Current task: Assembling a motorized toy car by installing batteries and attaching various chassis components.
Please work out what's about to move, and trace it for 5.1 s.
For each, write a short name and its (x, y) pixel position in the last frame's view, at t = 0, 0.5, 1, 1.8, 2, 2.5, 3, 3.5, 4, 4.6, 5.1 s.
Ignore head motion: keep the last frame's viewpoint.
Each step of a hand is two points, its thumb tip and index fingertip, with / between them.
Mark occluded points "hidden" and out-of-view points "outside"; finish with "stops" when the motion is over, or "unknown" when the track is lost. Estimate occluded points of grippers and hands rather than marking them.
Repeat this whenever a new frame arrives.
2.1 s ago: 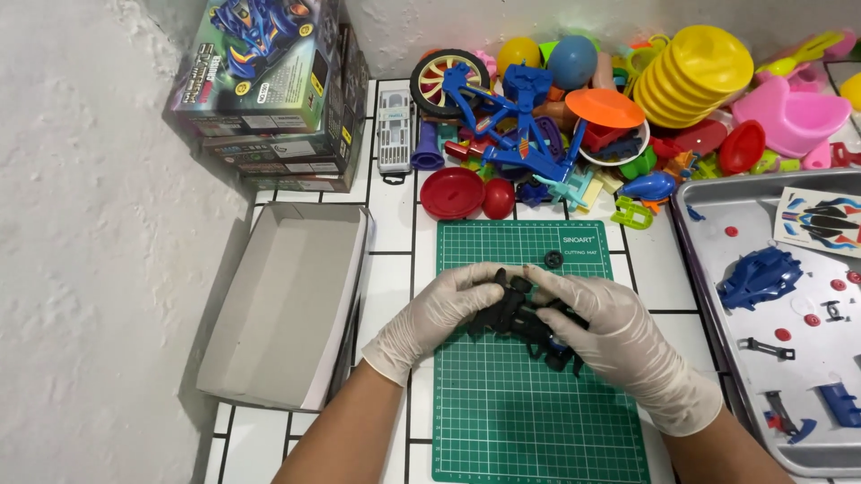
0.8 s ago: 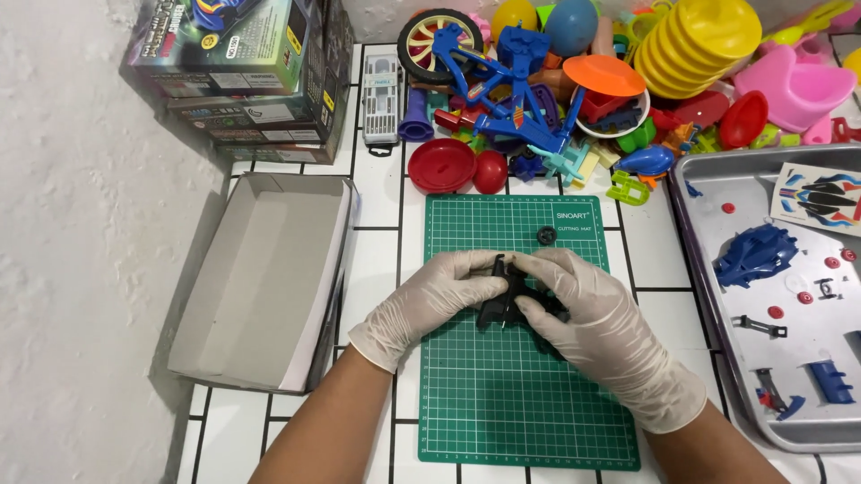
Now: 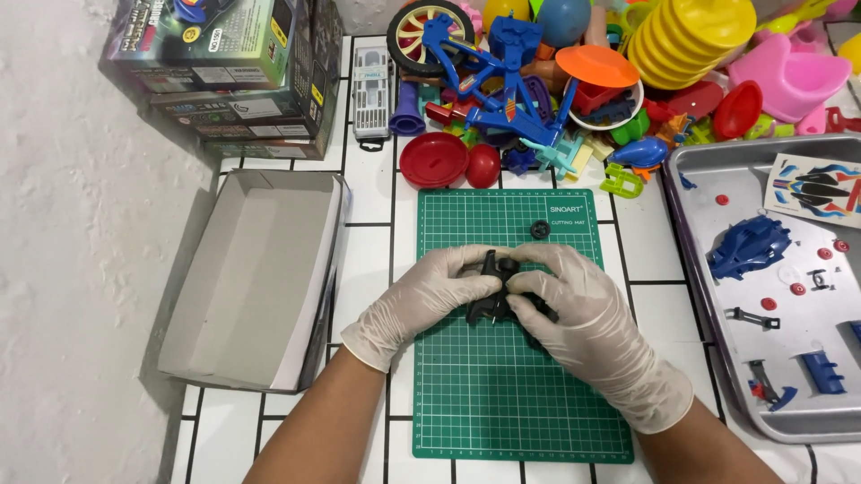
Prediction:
black toy car chassis: (500, 296) (497, 297) (531, 242) (532, 240) (532, 230) (517, 215) (524, 216) (488, 236) (466, 228) (467, 228) (472, 232)
small black wheel: (540, 230) (540, 230) (540, 230) (540, 230) (540, 230) (540, 230) (540, 230) (540, 230) (540, 230) (515, 262) (516, 264)
left hand: (511, 288)/(518, 255) (510, 288)/(519, 258) (495, 267)/(493, 221) (506, 277)/(497, 234) (495, 267)/(484, 224) (495, 258)/(465, 223) (505, 269)/(473, 224) (495, 255)/(497, 229) (484, 247)/(485, 213) (480, 246)/(484, 220) (482, 250)/(491, 228)
right hand: (510, 293)/(506, 288) (509, 289)/(509, 284) (504, 288)/(521, 254) (516, 283)/(522, 259) (516, 274)/(536, 233) (526, 268)/(552, 218) (525, 266)/(569, 208) (506, 277)/(531, 234) (543, 255)/(547, 212) (512, 276)/(510, 241) (514, 278)/(511, 246)

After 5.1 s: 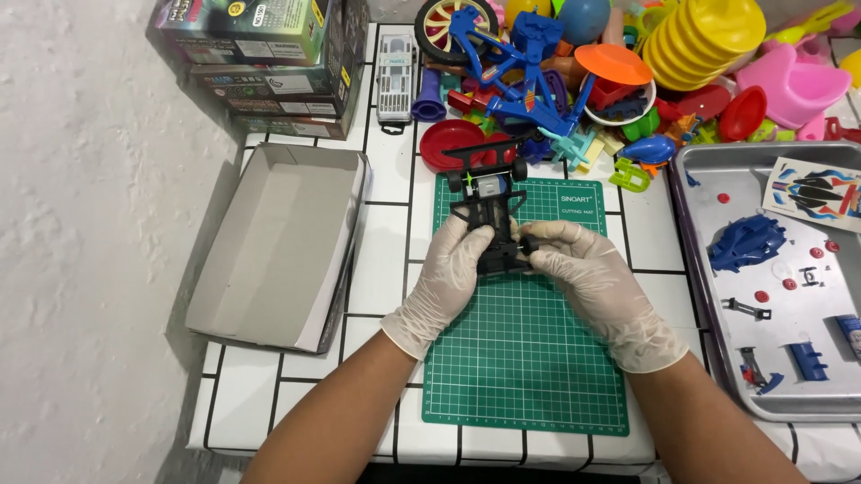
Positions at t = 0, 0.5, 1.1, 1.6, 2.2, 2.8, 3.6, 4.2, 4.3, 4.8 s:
black toy car chassis: (490, 211) (494, 214) (493, 216) (494, 217) (496, 220) (493, 225) (485, 230) (503, 244) (517, 253) (504, 220)
small black wheel: (529, 245) (529, 247) (529, 251) (528, 253) (529, 254) (528, 256) (525, 256) (534, 264) (542, 281) (543, 225)
left hand: (499, 228)/(508, 208) (502, 229)/(512, 211) (504, 233)/(513, 212) (502, 234)/(512, 214) (505, 235)/(516, 219) (511, 232)/(508, 219) (506, 232)/(500, 221) (519, 225)/(524, 211) (527, 231)/(527, 195) (487, 205)/(489, 175)
right hand: (526, 257)/(524, 228) (528, 259)/(527, 232) (526, 261)/(529, 235) (524, 263)/(528, 238) (526, 263)/(529, 240) (528, 262)/(525, 237) (575, 234)/(556, 242) (546, 235)/(560, 198) (566, 226)/(578, 196) (537, 241)/(549, 204)

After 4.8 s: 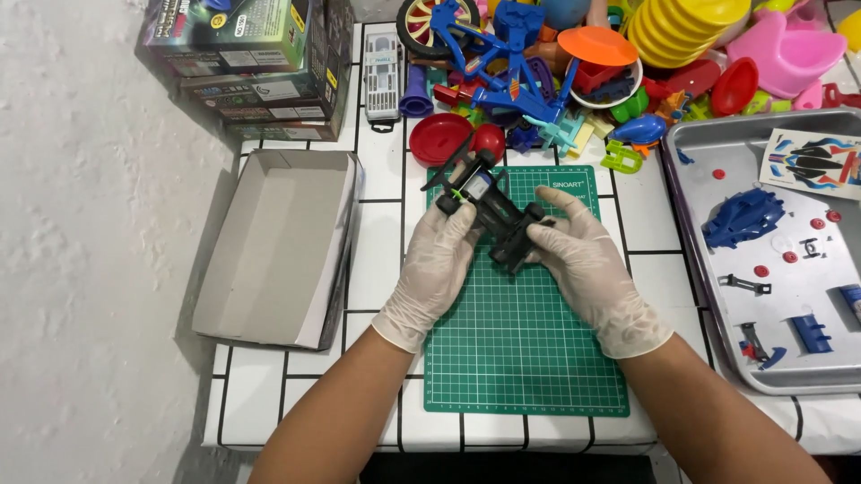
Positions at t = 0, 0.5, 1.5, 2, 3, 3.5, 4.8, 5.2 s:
black toy car chassis: (494, 210) (538, 259) (520, 225) (530, 246) (504, 241) (497, 239) (484, 241) (490, 242)
small black wheel: (533, 212) (534, 213) (503, 180) (524, 202) (482, 202) (472, 197) (457, 208) (460, 208)
blue car body shell: (743, 218) (743, 218) (743, 218) (743, 218) (743, 218) (739, 228) (502, 226) (499, 226)
left hand: (473, 196)/(474, 166) (528, 266)/(546, 266) (523, 242)/(529, 217) (537, 264)/(539, 235) (495, 233)/(510, 226) (472, 217)/(479, 203) (475, 216)/(487, 198) (485, 219)/(491, 196)
right hand: (529, 229)/(540, 191) (553, 220)/(568, 180) (557, 213)/(587, 160) (547, 230)/(549, 178) (793, 222)/(758, 150) (759, 251)/(735, 199) (487, 250)/(520, 211) (473, 255)/(513, 215)

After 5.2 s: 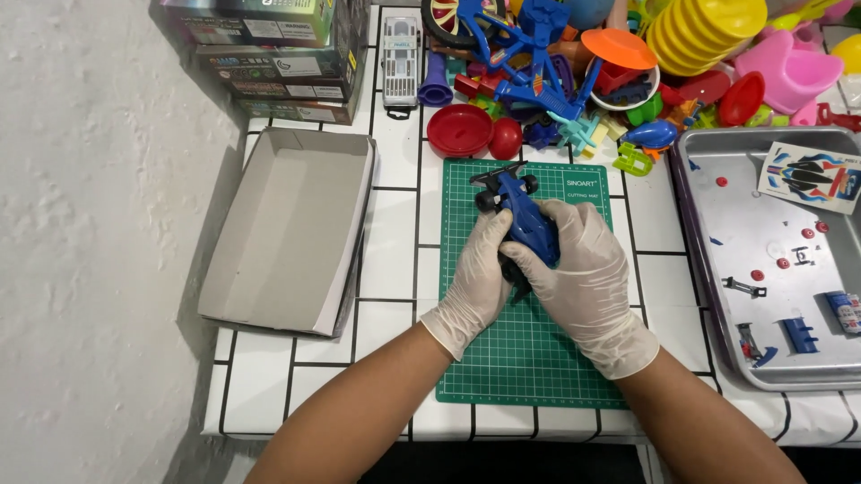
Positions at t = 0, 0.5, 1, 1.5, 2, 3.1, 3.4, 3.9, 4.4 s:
small black wheel: (484, 200) (486, 199) (465, 188) (479, 190) (478, 196) (480, 210) (481, 210) (489, 210) (487, 205)
blue car body shell: (529, 221) (528, 220) (505, 216) (511, 220) (507, 221) (502, 231) (505, 229) (514, 231) (520, 231)
left hand: (510, 213)/(515, 191) (514, 214)/(521, 188) (491, 190)/(504, 185) (504, 195)/(509, 195) (500, 206)/(497, 205) (509, 212)/(510, 213) (512, 215)/(511, 214) (534, 216)/(526, 214) (535, 222)/(523, 217)
right hand: (500, 248)/(544, 210) (498, 248)/(542, 209) (529, 270)/(534, 197) (534, 263)/(525, 221) (522, 291)/(523, 222) (519, 267)/(515, 227) (516, 265)/(513, 231) (525, 269)/(519, 240) (682, 268)/(690, 228)

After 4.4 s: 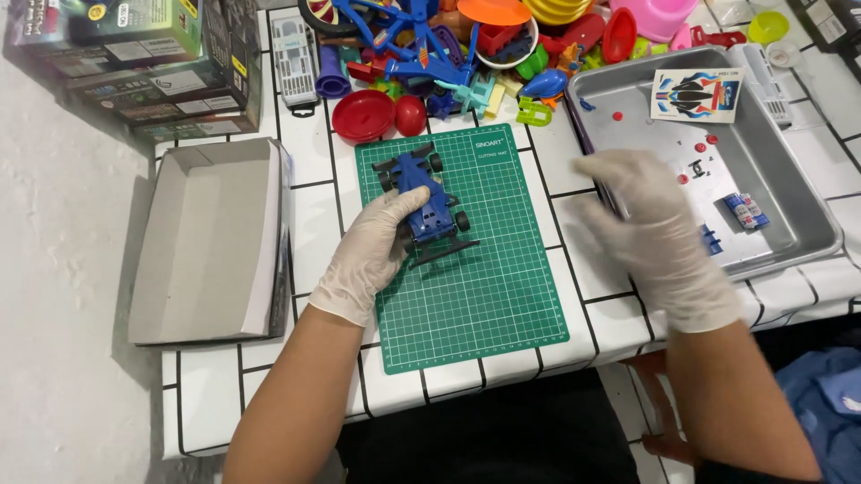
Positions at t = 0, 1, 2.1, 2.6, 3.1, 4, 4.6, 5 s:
black toy car chassis: (425, 207) (425, 205) (389, 189) (405, 195) (426, 208) (433, 216) stops
small black wheel: (386, 180) (382, 186) (339, 185) (356, 189) (382, 196) stops
blue car body shell: (422, 198) (422, 198) (385, 182) (400, 187) (424, 200) (433, 208) stops
small black body clip: (697, 168) (552, 219) (457, 250) (448, 246) (458, 246) (466, 242) hidden hidden
left hand: (432, 186)/(425, 185) (426, 184)/(430, 180) (395, 165)/(381, 168) (411, 172)/(397, 172) (435, 181)/(424, 188) (445, 182)/(436, 192) stops
right hand: (577, 201)/(572, 162) (561, 240)/(554, 209) (467, 256)/(464, 244) (456, 247)/(454, 240) (458, 251)/(464, 248) (459, 249)/(464, 253) (458, 229)/(460, 215) (452, 237)/(457, 219)

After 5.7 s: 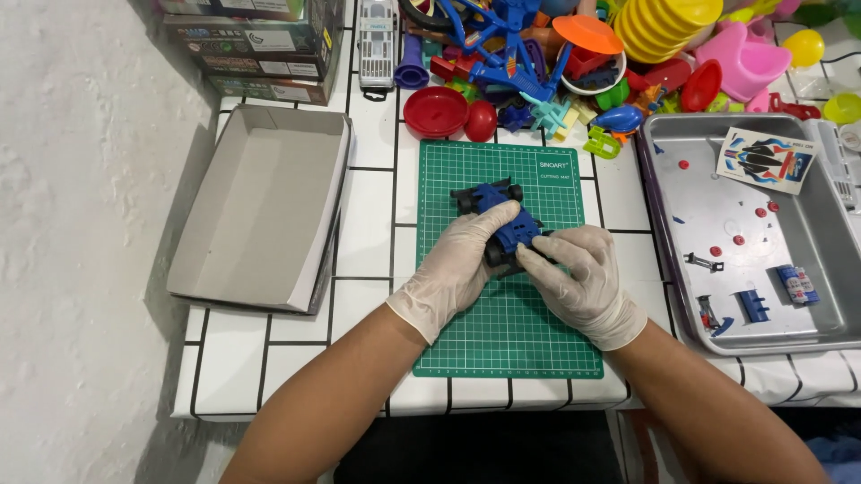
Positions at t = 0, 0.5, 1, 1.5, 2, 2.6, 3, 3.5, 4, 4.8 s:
black toy car chassis: (502, 227) (509, 227) (499, 216) (509, 224) (511, 227) (502, 214) (506, 222) (513, 234) (531, 247) (533, 259)
small black wheel: (465, 203) (470, 204) (457, 189) (469, 197) (473, 198) (465, 185) (478, 183) (488, 191) (505, 200) (514, 214)
blue car body shell: (504, 219) (510, 221) (498, 208) (509, 216) (513, 219) (504, 206) (508, 214) (514, 226) (533, 242) (535, 256)
small red roller: (760, 211) (760, 211) (760, 211) (760, 211) (760, 211) (760, 211) (760, 211) hidden hidden (589, 212)
left hand: (523, 201)/(508, 211) (526, 202)/(509, 214) (516, 190)/(499, 193) (524, 200)/(509, 204) (531, 205)/(516, 208) (523, 196)/(505, 194) (531, 216)/(513, 202) (526, 224)/(520, 210) (548, 246)/(548, 216) (551, 274)/(551, 227)
right hand: (535, 239)/(534, 231) (542, 238)/(538, 235) (540, 262)/(549, 250) (536, 252)/(525, 254) (528, 259)/(525, 253) (530, 271)/(531, 250) (670, 204)/(669, 187) (759, 211)/(754, 209) (711, 193)/(711, 180) (587, 219)/(594, 199)

